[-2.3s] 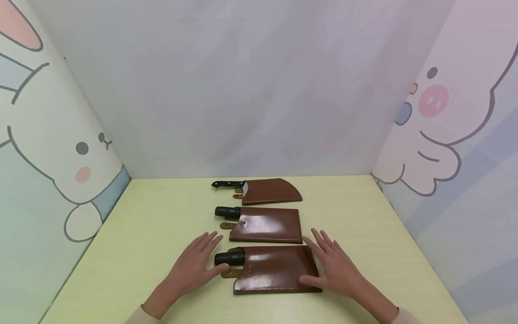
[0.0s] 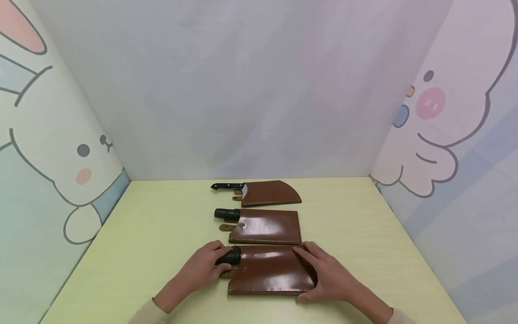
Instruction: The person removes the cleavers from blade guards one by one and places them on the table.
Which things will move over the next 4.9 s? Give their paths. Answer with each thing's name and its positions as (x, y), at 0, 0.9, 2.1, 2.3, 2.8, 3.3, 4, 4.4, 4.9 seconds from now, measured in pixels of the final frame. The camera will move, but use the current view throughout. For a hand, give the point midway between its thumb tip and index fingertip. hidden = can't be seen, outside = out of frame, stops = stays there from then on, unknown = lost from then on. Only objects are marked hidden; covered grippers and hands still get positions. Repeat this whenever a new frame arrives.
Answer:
large brown leather blade guard: (273, 270) (273, 265) (278, 266) (279, 265) (283, 263) (285, 264) (289, 265) (292, 264) (296, 264)
left hand: (230, 262) (228, 256) (223, 254) (220, 253) (216, 252) (214, 252) (208, 252) (204, 251) (196, 249)
right hand: (296, 277) (301, 269) (306, 269) (307, 269) (311, 268) (314, 269) (317, 270) (319, 269) (323, 269)

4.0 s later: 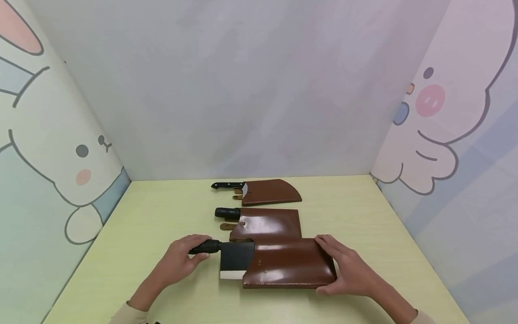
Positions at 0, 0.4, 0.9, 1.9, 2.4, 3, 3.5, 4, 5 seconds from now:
black cleaver with thick handle: (231, 255) (229, 255) (225, 255) (215, 255) (205, 258) (207, 270) (209, 273) stops
large brown leather blade guard: (290, 264) (292, 262) (296, 262) (307, 261) (315, 263) (317, 272) (318, 276) stops
left hand: (208, 251) (205, 250) (197, 248) (182, 249) (173, 255) (174, 265) (177, 267) (177, 269) (187, 248)
right hand: (317, 268) (320, 267) (323, 267) (336, 267) (344, 270) (346, 276) (346, 279) (343, 281) (340, 256)

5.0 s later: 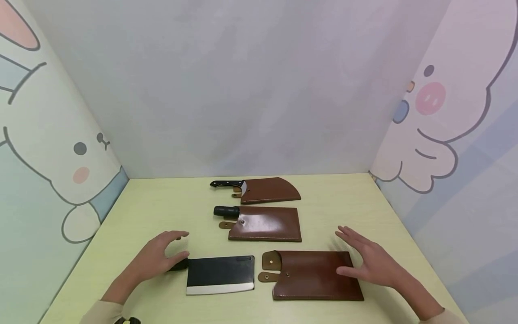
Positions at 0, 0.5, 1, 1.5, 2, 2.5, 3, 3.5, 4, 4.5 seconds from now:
left hand: (185, 246) (205, 225) (219, 212) (225, 212) (225, 215) (227, 214) stops
right hand: (339, 254) (317, 234) (297, 227) (289, 229) (285, 229) (285, 228) (287, 228) (290, 224) stops

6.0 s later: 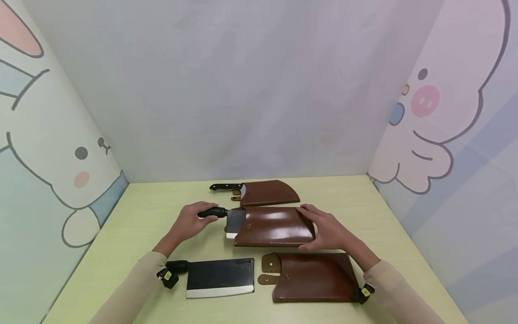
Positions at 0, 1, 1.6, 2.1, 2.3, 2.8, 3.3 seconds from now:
black cleaver with silver edge: (232, 220) (224, 220) (221, 220) (218, 220) (217, 220) (214, 219) (211, 220)
rectangular brown leather blade guard: (275, 227) (282, 225) (288, 224) (289, 222) (290, 222) (294, 222) (300, 222)
left hand: (216, 215) (202, 213) (195, 214) (190, 214) (188, 214) (182, 214) (178, 215)
right hand: (299, 230) (306, 228) (311, 226) (314, 225) (315, 224) (318, 226) (326, 226)

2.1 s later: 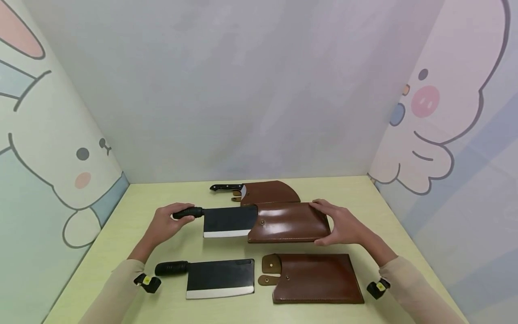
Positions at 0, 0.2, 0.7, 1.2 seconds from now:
rectangular brown leather blade guard: (289, 222) (291, 222) (294, 222) (301, 223)
left hand: (191, 214) (188, 214) (183, 214) (178, 215)
right hand: (314, 225) (315, 225) (318, 226) (326, 227)

